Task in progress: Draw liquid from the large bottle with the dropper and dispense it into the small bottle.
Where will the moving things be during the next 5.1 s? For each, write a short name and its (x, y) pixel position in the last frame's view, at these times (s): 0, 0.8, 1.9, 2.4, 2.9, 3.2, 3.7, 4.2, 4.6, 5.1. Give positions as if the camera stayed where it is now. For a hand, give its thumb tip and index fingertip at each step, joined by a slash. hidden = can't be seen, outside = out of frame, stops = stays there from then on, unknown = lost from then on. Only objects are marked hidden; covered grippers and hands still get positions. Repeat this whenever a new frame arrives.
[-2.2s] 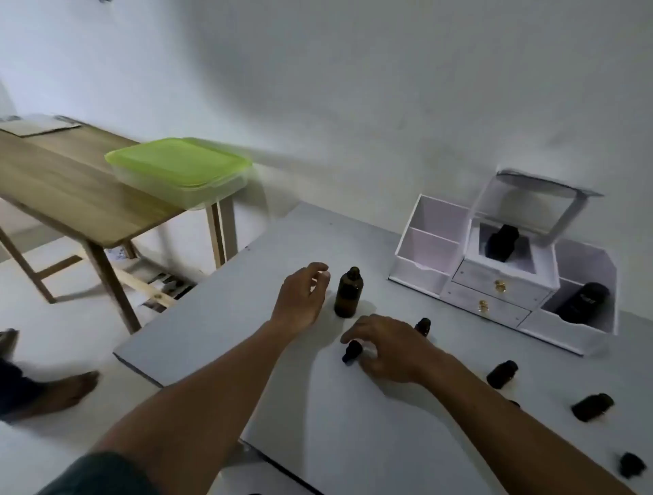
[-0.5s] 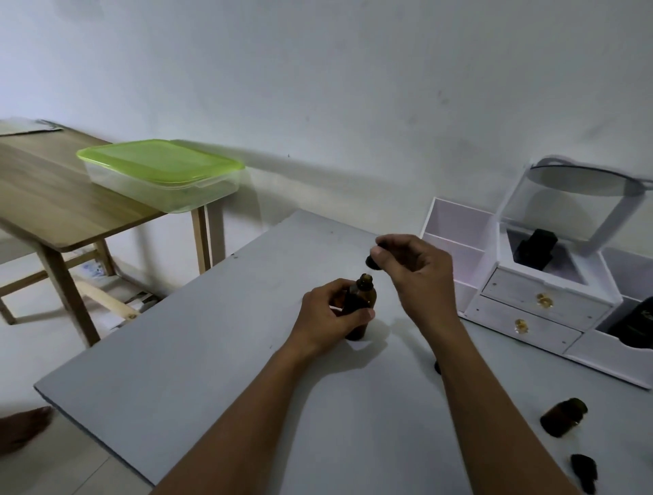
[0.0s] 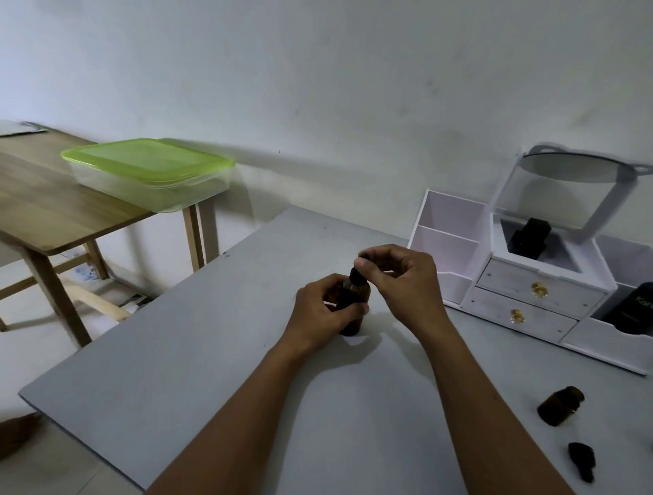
long glass dropper with black cap: (359, 274) (363, 258) (526, 275) (509, 285) (492, 298) (485, 306) (487, 304) (487, 251) (423, 220) (381, 235)
left hand: (365, 302)/(359, 287) (365, 304)/(361, 286) (439, 372)/(426, 343) (462, 355)/(445, 320) (460, 353)/(453, 331) (460, 353)/(451, 330) (458, 352)/(449, 330) (419, 363)/(402, 329) (348, 327)/(327, 294) (371, 313)/(352, 280)
right hand: (358, 260)/(359, 255) (362, 247)/(362, 244) (534, 265)/(537, 253) (514, 273)/(512, 264) (492, 288)/(495, 280) (485, 292)/(487, 289) (485, 288)/(487, 286) (491, 238)/(497, 227) (433, 210)/(433, 200) (382, 224)/(385, 217)

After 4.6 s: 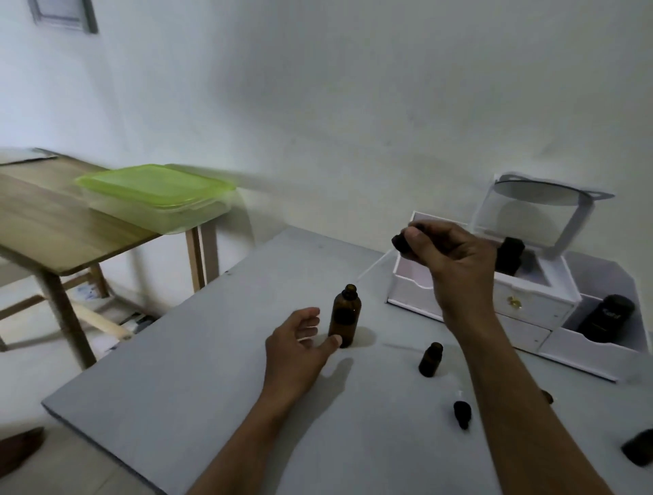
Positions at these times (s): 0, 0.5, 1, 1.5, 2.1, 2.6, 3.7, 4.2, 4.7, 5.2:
long glass dropper with black cap: (402, 242) (367, 255) (349, 289) (350, 289) (361, 260) (436, 222) (477, 293) (473, 303) (470, 304) (475, 279)
left hand: (340, 338)/(321, 309) (361, 325)/(344, 295) (355, 323)/(340, 295) (355, 323)/(339, 295) (355, 327)/(339, 296) (356, 356)/(341, 333) (446, 364)/(429, 337) (444, 363)/(434, 341) (442, 363)/(433, 341) (439, 366)/(423, 335)
right hand: (410, 234)/(410, 225) (368, 245)/(370, 240) (349, 276)/(349, 271) (352, 276)/(350, 275) (360, 248)/(361, 246) (439, 207)/(442, 202) (477, 280)/(481, 274) (473, 289)/(475, 284) (472, 289)/(471, 288) (477, 264)/(479, 261)

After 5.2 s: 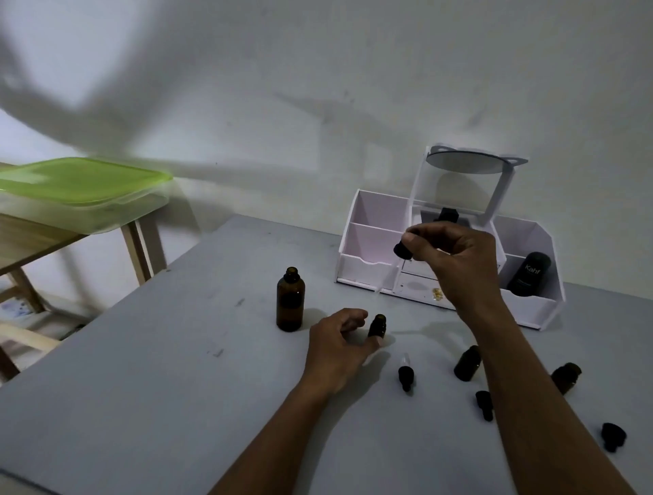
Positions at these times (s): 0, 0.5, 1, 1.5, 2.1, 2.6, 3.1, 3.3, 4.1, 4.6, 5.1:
long glass dropper with black cap: (404, 249) (327, 216) (301, 237) (290, 266) (289, 271) (297, 223) (368, 208) (403, 233) (413, 269) (410, 271) (407, 273)
left hand: (382, 338)/(367, 310) (286, 324)/(264, 298) (304, 310)/(283, 282) (299, 309)/(285, 284) (300, 310)/(285, 285) (300, 312)/(283, 285) (321, 351)/(305, 329) (356, 348)/(339, 320) (389, 334)/(375, 310) stops
right hand: (406, 235)/(406, 231) (331, 206)/(332, 199) (301, 226)/(302, 222) (288, 254)/(288, 255) (289, 257)/(288, 258) (293, 209)/(296, 211) (370, 193)/(370, 191) (406, 219)/(406, 214) (412, 256)/(415, 250) (409, 255)/(411, 255) (407, 256)/(406, 259)

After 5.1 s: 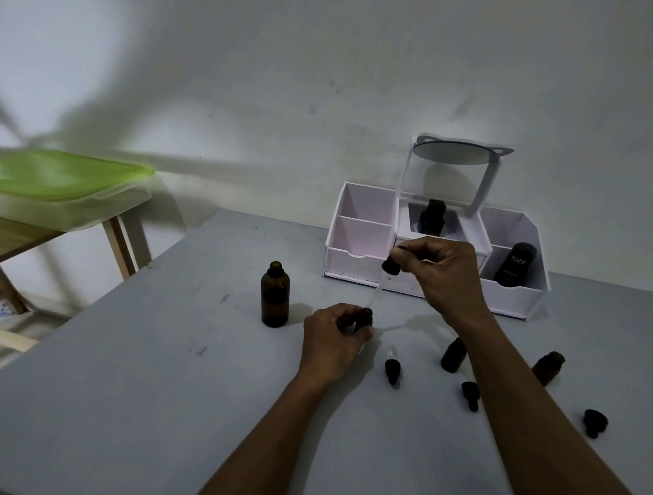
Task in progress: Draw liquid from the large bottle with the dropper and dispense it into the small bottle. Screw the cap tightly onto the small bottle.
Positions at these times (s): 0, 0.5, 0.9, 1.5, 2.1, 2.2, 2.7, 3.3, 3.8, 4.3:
long glass dropper with black cap: (392, 265) (396, 234) (325, 204) (289, 226) (274, 267) stops
small black dropper cap: (393, 371) (393, 371) (393, 371) (393, 371) (393, 371) (393, 371) (393, 371) (402, 315) (380, 291) (369, 309)
left hand: (373, 326)/(364, 306) (371, 331)/(355, 303) (279, 323)/(262, 302) (287, 307)/(267, 280) (283, 304)/(268, 282) (282, 306)/(267, 283) (315, 344)/(301, 328) (373, 337)/(357, 301) (370, 331)/(364, 308) (370, 326)/(365, 308)
right hand: (393, 249)/(391, 251) (397, 218)/(397, 214) (327, 192)/(329, 183) (287, 216)/(289, 213) (269, 256)/(274, 247) (268, 258)/(274, 244) (392, 343)/(378, 326) (399, 323)/(394, 303) (379, 293)/(377, 279) (364, 314)/(365, 297)

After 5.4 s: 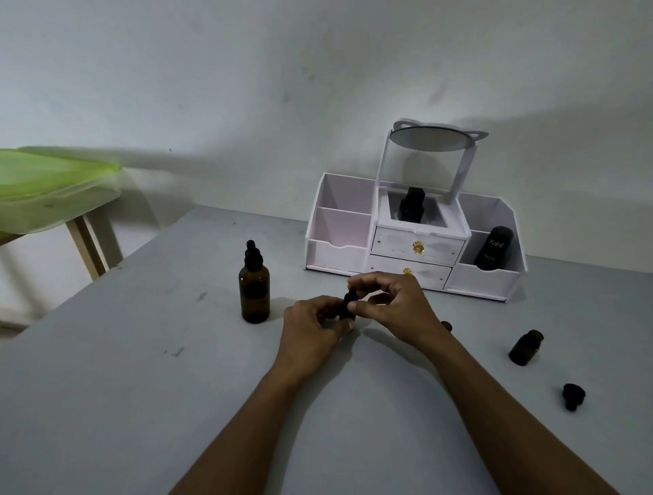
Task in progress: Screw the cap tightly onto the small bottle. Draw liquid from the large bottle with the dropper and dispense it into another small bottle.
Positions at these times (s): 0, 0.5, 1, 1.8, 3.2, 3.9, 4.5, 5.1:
long glass dropper with black cap: (253, 256) (253, 256) (253, 256) (253, 256) (253, 258) (256, 259) (284, 160) (450, 244)
left hand: (353, 317)/(348, 297) (354, 317)/(347, 297) (353, 316)/(348, 296) (354, 317)/(349, 297) (252, 310)/(222, 282) (263, 301)/(247, 276) (258, 311)/(231, 282) (417, 358)/(399, 327)
right hand: (349, 306)/(347, 282) (351, 306)/(349, 287) (341, 305)/(351, 293) (344, 307)/(348, 288) (242, 243)/(248, 229) (249, 245)/(251, 245) (279, 139)/(279, 140) (452, 228)/(452, 226)

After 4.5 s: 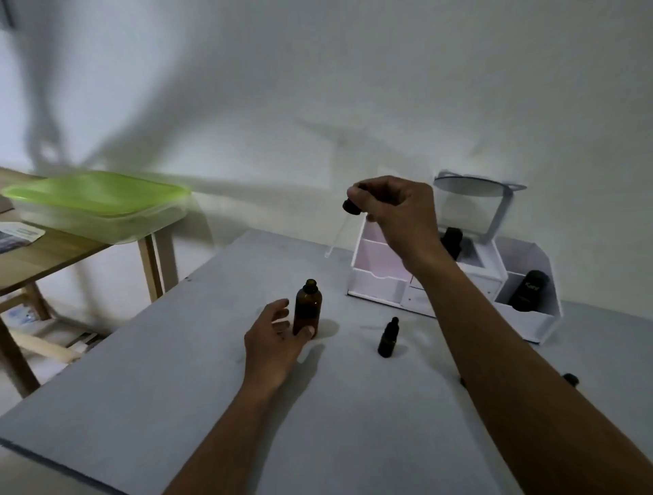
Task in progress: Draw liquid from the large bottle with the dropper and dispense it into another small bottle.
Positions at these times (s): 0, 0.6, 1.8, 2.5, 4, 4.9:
long glass dropper with black cap: (353, 205) (490, 286) (517, 325) (508, 327) (359, 239) (315, 279)
left hand: (313, 330)/(290, 301) (457, 388)/(440, 357) (491, 378)/(481, 355) (486, 376)/(476, 353) (314, 337)/(298, 319) (317, 322)/(301, 299)
right hand: (354, 191)/(353, 191) (495, 273)/(495, 271) (526, 313)/(528, 307) (520, 314)/(519, 312) (361, 229)/(363, 222) (310, 268)/(312, 266)

